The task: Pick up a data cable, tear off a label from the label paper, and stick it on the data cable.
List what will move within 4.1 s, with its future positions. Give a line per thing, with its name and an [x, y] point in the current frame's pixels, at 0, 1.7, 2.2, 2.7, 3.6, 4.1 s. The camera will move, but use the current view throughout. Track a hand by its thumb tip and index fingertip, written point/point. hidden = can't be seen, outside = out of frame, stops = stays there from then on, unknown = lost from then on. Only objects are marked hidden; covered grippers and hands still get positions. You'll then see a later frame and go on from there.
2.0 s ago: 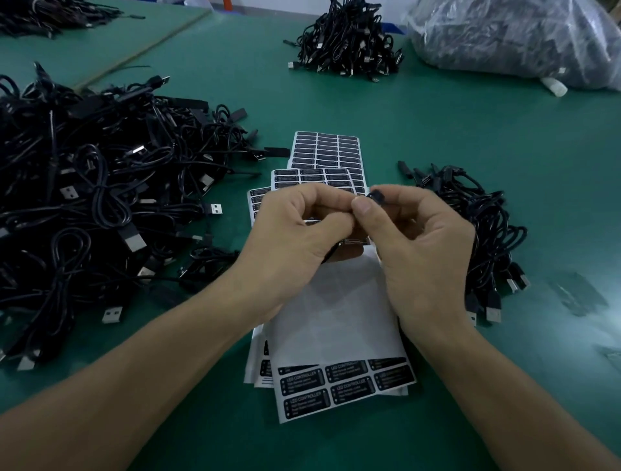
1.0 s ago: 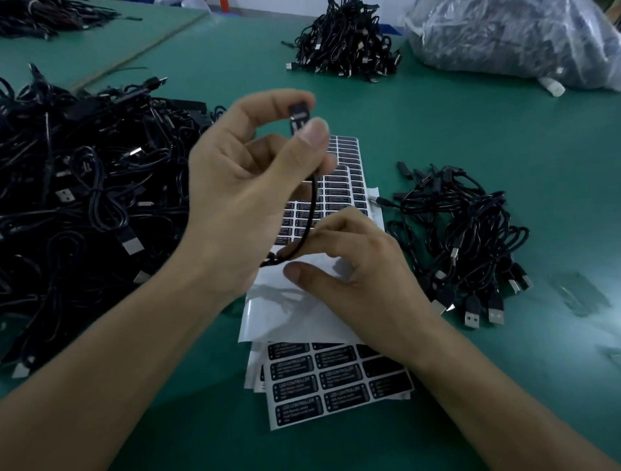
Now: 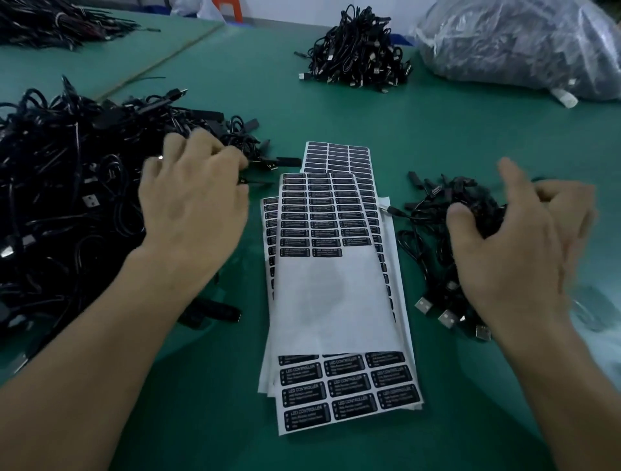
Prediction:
black USB data cable: hidden [191, 138] [205, 186] [228, 262] [285, 295] [280, 279]
left hand: [240, 179]/[236, 157] [186, 141]/[175, 125] unknown
right hand: [457, 202]/[503, 163] [385, 234]/[373, 232] [368, 239]/[363, 214] [366, 234]/[363, 230] [373, 231]/[363, 216] [317, 273]/[360, 205]

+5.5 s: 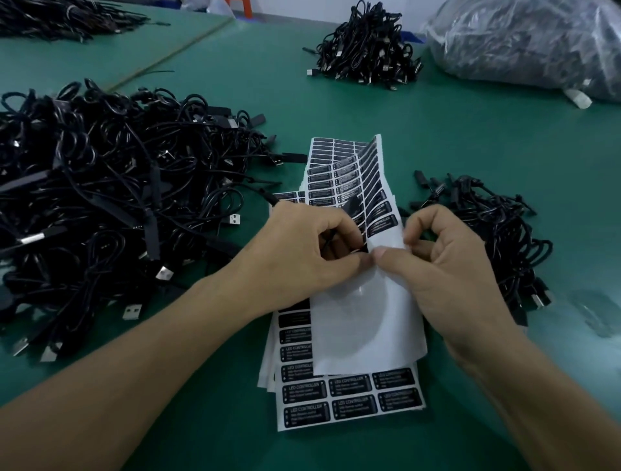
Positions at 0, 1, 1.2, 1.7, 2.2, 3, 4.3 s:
black USB data cable: [335, 233] [330, 237] [330, 238] [289, 279] [326, 224] [326, 222] [325, 271]
partly used label sheet: [361, 267] [357, 265] [354, 270] [353, 260] [343, 279] [358, 281] [358, 281]
small black label: hidden hidden hidden [338, 223] [358, 245] [370, 230] [379, 209]
left hand: [371, 259]/[362, 252] [361, 246]/[357, 248] [365, 249]/[356, 254] [325, 207]/[327, 220] [354, 219]/[356, 235] [354, 210]/[363, 231] [360, 229]/[363, 236]
right hand: [372, 250]/[403, 247] [380, 238]/[414, 249] [373, 239]/[406, 249] [377, 251]/[398, 248] [345, 256]/[374, 248] [369, 235]/[368, 243] [384, 215]/[382, 213]

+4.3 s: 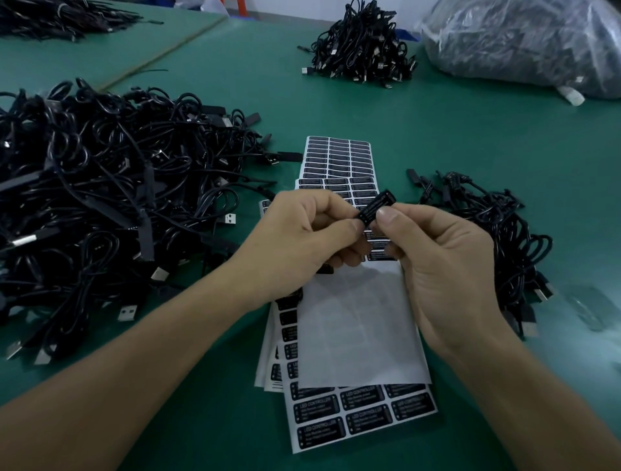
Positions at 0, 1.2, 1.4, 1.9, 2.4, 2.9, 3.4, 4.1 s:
black USB data cable: [322, 269] [321, 272] [323, 271] [330, 268] [331, 270] [359, 199] [304, 246] [297, 275]
small black label: [376, 207] [375, 211] [375, 209] [373, 209] [383, 206] [363, 195] [274, 137] hidden
left hand: [357, 227]/[360, 234] [364, 236]/[369, 236] [364, 229]/[367, 239] [361, 227]/[355, 242] [362, 231]/[356, 244] [361, 202]/[361, 197] [309, 128]/[286, 140] [295, 122]/[304, 153]
right hand: [380, 212]/[378, 210] [378, 214]/[379, 215] [374, 216]/[378, 214] [371, 222]/[372, 215] [370, 212]/[377, 199] [375, 208]/[363, 191] [300, 267]/[294, 243] [291, 279]/[299, 251]

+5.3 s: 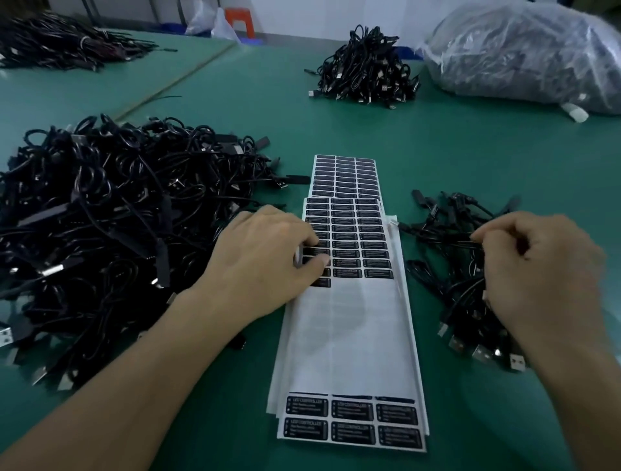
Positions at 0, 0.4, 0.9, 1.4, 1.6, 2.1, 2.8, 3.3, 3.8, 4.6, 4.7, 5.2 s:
black USB data cable: hidden [274, 213] [275, 217] [362, 232] [350, 242] [339, 255] [302, 237] [311, 270] [318, 259] [341, 231] stops
partly used label sheet: [349, 286] [349, 286] [349, 286] [342, 286] [345, 284] [347, 278] [364, 269] [372, 265] [374, 280] [381, 276] stops
left hand: [328, 250]/[317, 240] [245, 203]/[240, 182] [267, 207]/[261, 212] [348, 227]/[358, 217] [345, 222]/[331, 232] [320, 233]/[292, 260] [349, 247]/[310, 254] [324, 238]/[343, 223] [344, 268]/[337, 275] [375, 275]/[344, 252] [381, 278]/[347, 249] [367, 272]/[342, 256]
right hand: [505, 229]/[468, 242] [388, 264]/[374, 257] [347, 297]/[336, 287] [353, 282]/[365, 266] [331, 292]/[376, 238] [348, 282]/[379, 230] [383, 279]/[376, 230] [369, 292]/[408, 204] [362, 286]/[399, 214] [377, 272]/[373, 261] [370, 273]/[375, 267] [370, 270]/[375, 254]

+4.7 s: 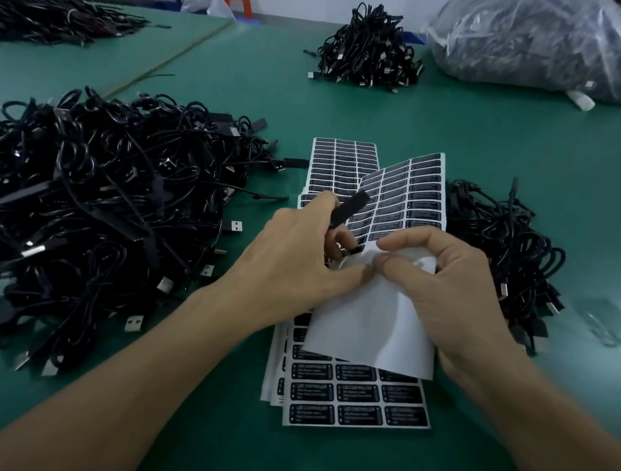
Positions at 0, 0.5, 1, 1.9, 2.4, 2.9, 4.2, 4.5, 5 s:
black USB data cable: [342, 214] [340, 213] [333, 206] [307, 186] [332, 202] [337, 188] [347, 261] [329, 283] [331, 285]
partly used label sheet: [383, 262] [382, 261] [378, 262] [344, 285] [362, 293] stops
small black label: hidden hidden hidden [348, 243] [368, 265] [380, 230] [381, 221] stops
left hand: [381, 264]/[347, 234] [367, 258]/[342, 241] [355, 246]/[322, 241] [337, 224]/[295, 222] [360, 242]/[316, 237] [332, 192]/[357, 242] [360, 242]/[372, 267] [362, 238]/[376, 258] [367, 247]/[376, 268]
right hand: [370, 259]/[376, 252] [370, 256]/[376, 239] [368, 256]/[376, 240] [342, 273]/[367, 254] [345, 264]/[358, 266] [381, 231]/[376, 237] [387, 224]/[383, 220] stops

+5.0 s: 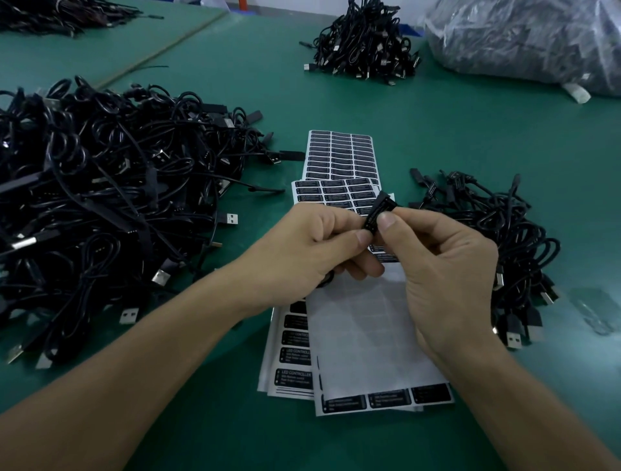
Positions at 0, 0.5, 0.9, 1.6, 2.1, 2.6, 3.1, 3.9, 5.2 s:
black USB data cable: [328, 277] [328, 278] [328, 277] [375, 217] [359, 200] [330, 239] [407, 179] [487, 211] hidden
small black label: [378, 212] [378, 211] [374, 210] [386, 210] [363, 192] [319, 124] [310, 140] hidden hidden
left hand: [364, 239]/[372, 259] [365, 239]/[383, 258] [361, 230]/[372, 254] [358, 238]/[371, 260] [370, 204]/[367, 199] [349, 134]/[336, 149] [239, 121]/[273, 147] [220, 169]/[194, 134] [329, 193]/[309, 215]
right hand: [381, 214]/[382, 211] [375, 220]/[380, 214] [372, 223]/[376, 211] [374, 215]/[378, 201] [382, 219]/[364, 193] [301, 262]/[321, 230] [436, 191]/[425, 172] [352, 257]/[343, 264] [379, 221]/[384, 207]

